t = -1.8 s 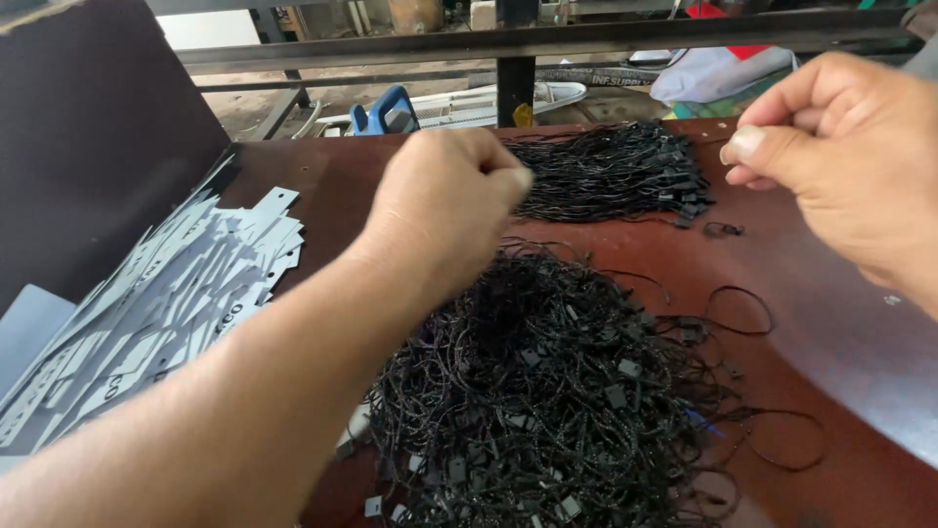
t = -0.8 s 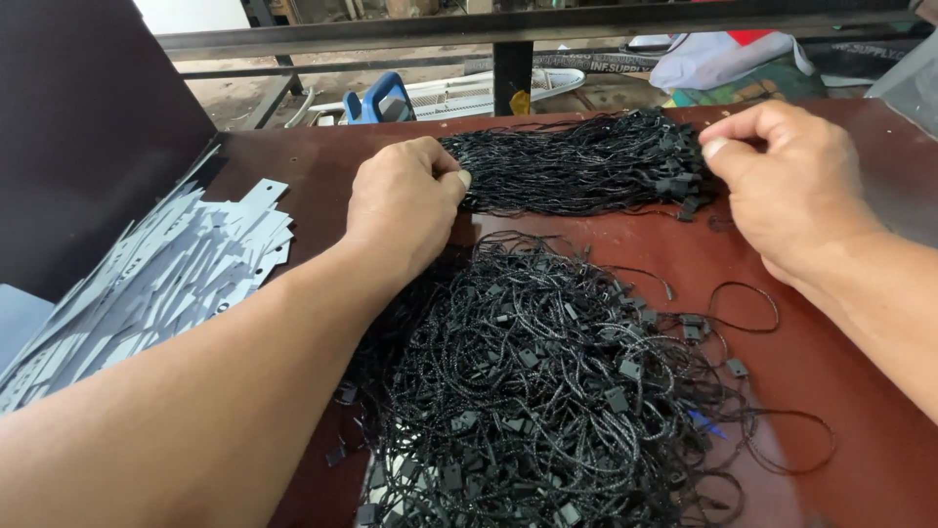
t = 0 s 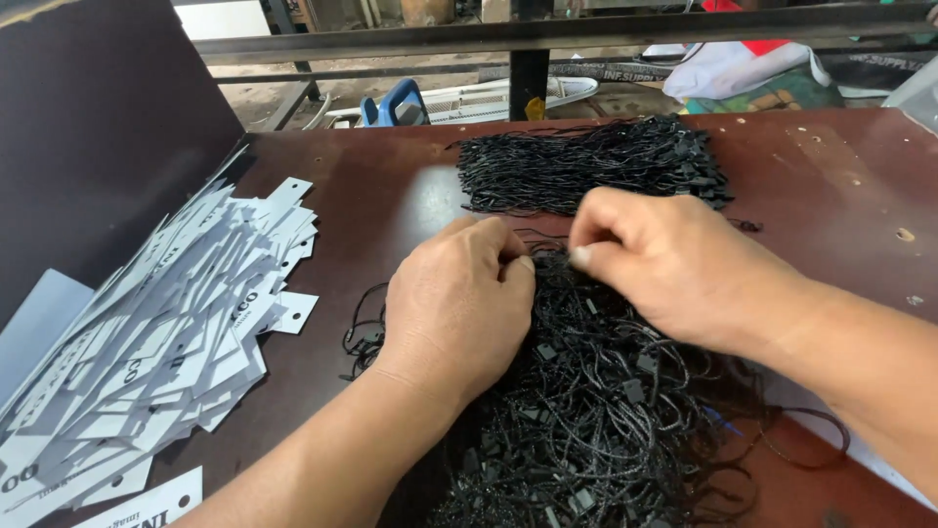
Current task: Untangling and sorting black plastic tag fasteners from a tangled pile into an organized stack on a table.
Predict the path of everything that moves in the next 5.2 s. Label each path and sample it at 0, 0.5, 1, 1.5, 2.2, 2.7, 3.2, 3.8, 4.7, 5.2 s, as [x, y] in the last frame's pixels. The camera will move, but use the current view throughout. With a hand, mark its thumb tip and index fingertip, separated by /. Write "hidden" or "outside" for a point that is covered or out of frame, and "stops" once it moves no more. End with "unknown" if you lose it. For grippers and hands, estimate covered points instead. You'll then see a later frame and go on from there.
tangled pile of black tag fasteners: [554, 396] [551, 398] [552, 405] [556, 405] [562, 414] [570, 428] [565, 406] [550, 397] stops
black string tag fastener: [564, 261] [641, 239] [695, 219] [665, 264] [693, 297] [707, 272] [685, 250] [653, 221] [596, 169] hidden
left hand: [509, 264]/[515, 278] [499, 274]/[510, 283] [664, 237]/[660, 267] [624, 264]/[585, 297] [626, 315]/[607, 327] [669, 284]/[700, 297] [572, 307]/[578, 328] [515, 238]/[511, 263] [468, 180]/[475, 189] [447, 177]/[464, 172]
right hand: [576, 252]/[581, 268] [705, 208]/[694, 198] [710, 171]/[727, 166] [717, 265]/[709, 266] [735, 253]/[727, 258] [742, 239]/[743, 245] [800, 212]/[788, 216] [803, 207]/[791, 211] [720, 149]/[716, 157] [730, 151]/[719, 140]

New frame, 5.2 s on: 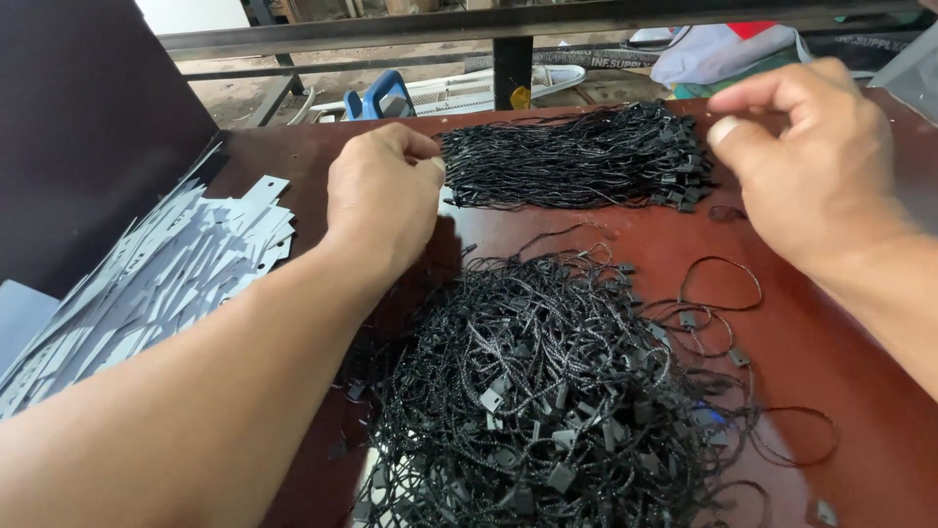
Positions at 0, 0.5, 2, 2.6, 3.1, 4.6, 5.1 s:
tangled pile of black tag fasteners: [533, 393] [533, 393] [532, 416] [537, 409] stops
black string tag fastener: hidden [623, 265] [716, 184] [754, 138] [591, 167] hidden hidden
left hand: [427, 168]/[445, 163] [553, 243]/[553, 234] [584, 286]/[561, 309] [703, 201]/[691, 235] [447, 166]/[459, 192] [478, 246]/[486, 261] [484, 253]/[492, 263]
right hand: [719, 133]/[708, 122] [646, 278]/[645, 273] [867, 83]/[866, 66] [796, 78]/[814, 47] [741, 160]/[743, 167] [532, 248]/[525, 236] [550, 231]/[558, 239]

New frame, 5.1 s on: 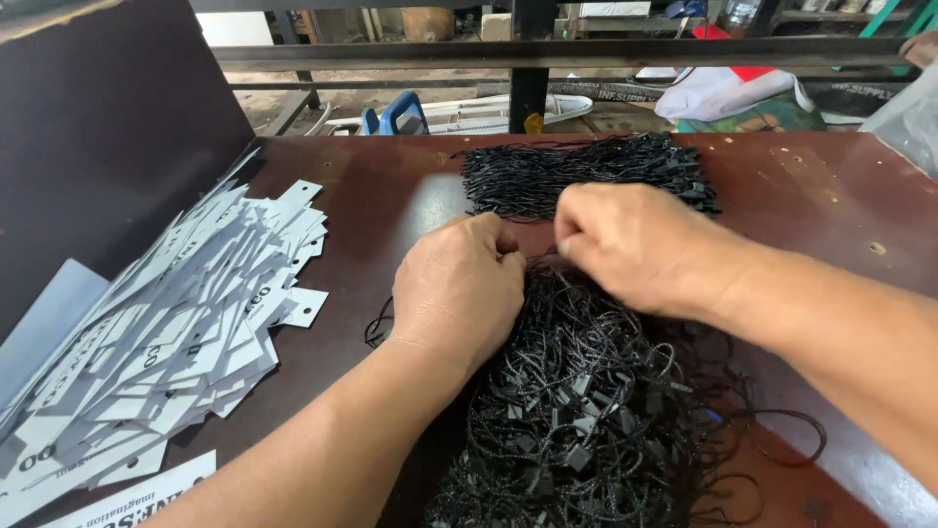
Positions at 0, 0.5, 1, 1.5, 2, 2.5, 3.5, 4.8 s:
tangled pile of black tag fasteners: [557, 396] [559, 402] [558, 401] [554, 397] [556, 392] [574, 386] [570, 386] [566, 412]
black string tag fastener: hidden [599, 247] [595, 239] [615, 233] [627, 252] [641, 237] [627, 247] [679, 243]
left hand: [508, 258]/[513, 267] [576, 239]/[570, 244] [585, 243]/[580, 265] [560, 246]/[547, 203] [530, 268]/[516, 289] [575, 230]/[558, 256] [543, 206]/[534, 234] [633, 248]/[628, 182]
right hand: [567, 241]/[573, 250] [609, 242]/[618, 239] [613, 244]/[595, 211] [662, 185]/[654, 198] [724, 224]/[705, 218] [712, 235]/[714, 233] [716, 235]/[714, 232] [735, 226]/[747, 208]

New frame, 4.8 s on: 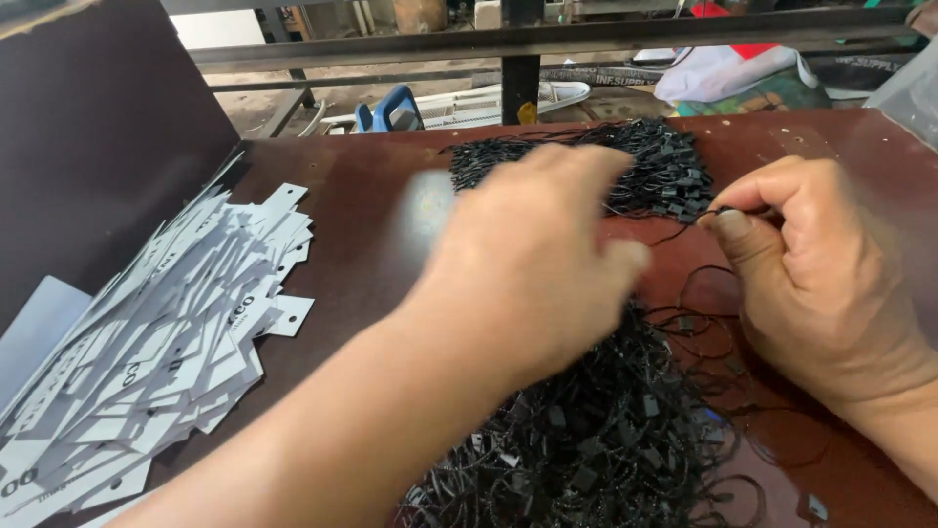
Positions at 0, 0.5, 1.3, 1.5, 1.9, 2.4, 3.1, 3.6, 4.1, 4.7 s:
tangled pile of black tag fasteners: [554, 418] [549, 401] [547, 396] [544, 395] [546, 391] [552, 397] [544, 397] [550, 406] stops
black string tag fastener: [671, 235] [660, 225] [655, 265] [658, 262] [670, 242] [681, 219] [684, 216] [685, 214] [740, 158] [600, 173]
left hand: [618, 245]/[613, 173] [508, 265]/[512, 299] [414, 278]/[444, 278] [484, 274]/[462, 284] [428, 229]/[421, 242] [415, 276]/[419, 277] [399, 265]/[424, 255] [513, 330]/[513, 325] [681, 240]/[671, 260] [460, 186]/[468, 199]
right hand: [728, 215]/[741, 196] [798, 173]/[799, 170] [719, 222]/[715, 226] [722, 218]/[719, 223] [763, 193]/[758, 194] [814, 173]/[811, 167] [807, 179]/[803, 174] [823, 172]/[820, 165] [797, 93]/[798, 94] [733, 160]/[730, 167]

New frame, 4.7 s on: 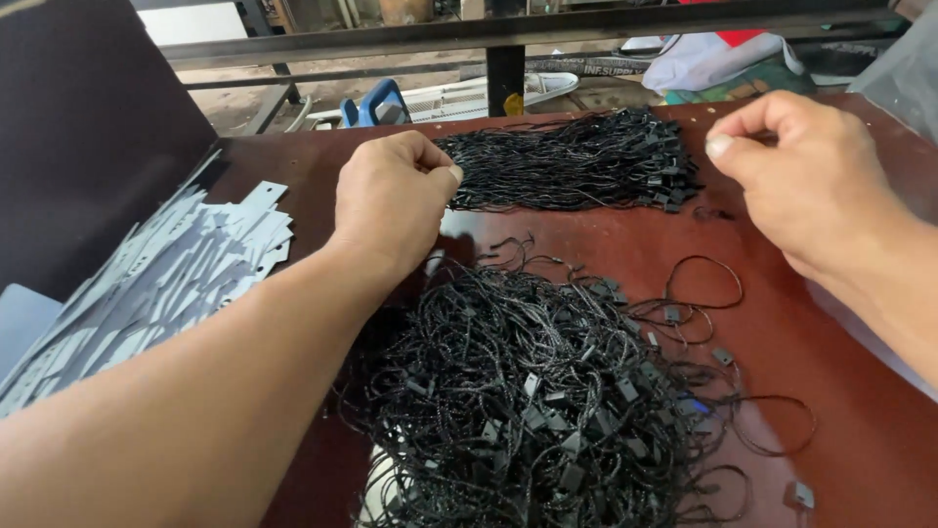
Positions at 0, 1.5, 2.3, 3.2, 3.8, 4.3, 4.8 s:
black string tag fastener: hidden hidden hidden [614, 277] [643, 229] [635, 230] hidden
left hand: [444, 174]/[452, 188] [525, 267]/[519, 279] [524, 274]/[519, 278] [526, 262]/[520, 272] [653, 248]/[642, 234] [566, 260]/[580, 229] [536, 284]/[546, 274]
right hand: [722, 143]/[719, 150] [631, 267]/[605, 259] [619, 298]/[587, 287] [646, 266]/[635, 264] [655, 208]/[648, 209] [680, 155]/[671, 171] [639, 245]/[619, 237]

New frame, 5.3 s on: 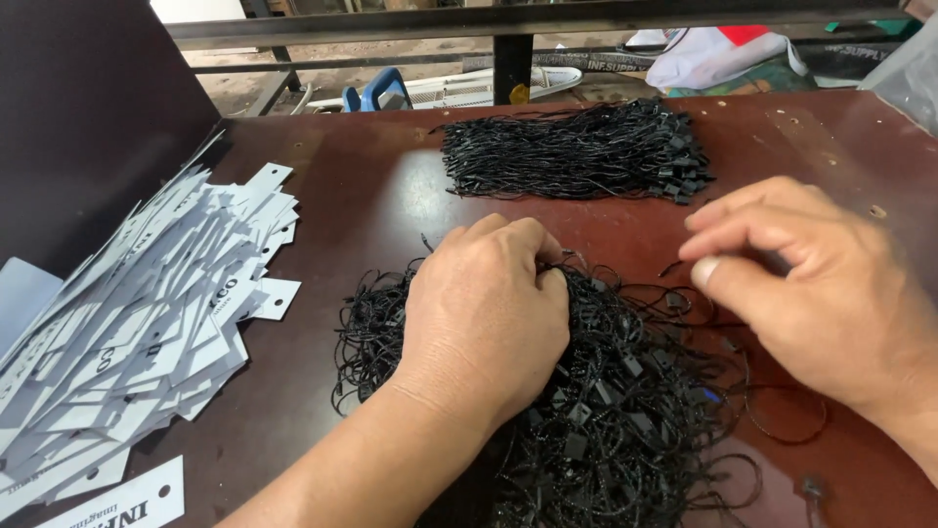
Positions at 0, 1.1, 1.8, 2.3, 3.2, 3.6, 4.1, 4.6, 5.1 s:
tangled pile of black tag fasteners: [525, 389] [537, 401] [545, 391] stops
black string tag fastener: hidden [672, 168] [610, 213] [641, 205] [618, 228] [647, 223] [587, 200] [557, 215] [587, 147]
left hand: [540, 274]/[551, 268] [684, 213]/[676, 244] [620, 134]/[607, 159] [619, 237]/[643, 231] [546, 203]/[505, 153] [606, 241]/[599, 262] [496, 195]/[483, 212] [415, 225]/[408, 251] [459, 156]/[449, 175]
right hand: [703, 263]/[686, 259] [695, 110]/[695, 111] [665, 218]/[643, 183] [651, 234]/[636, 221] [648, 241]/[648, 243] [679, 220]/[681, 237] [681, 214]/[683, 229] [695, 203]/[699, 202] [715, 130]/[722, 129]

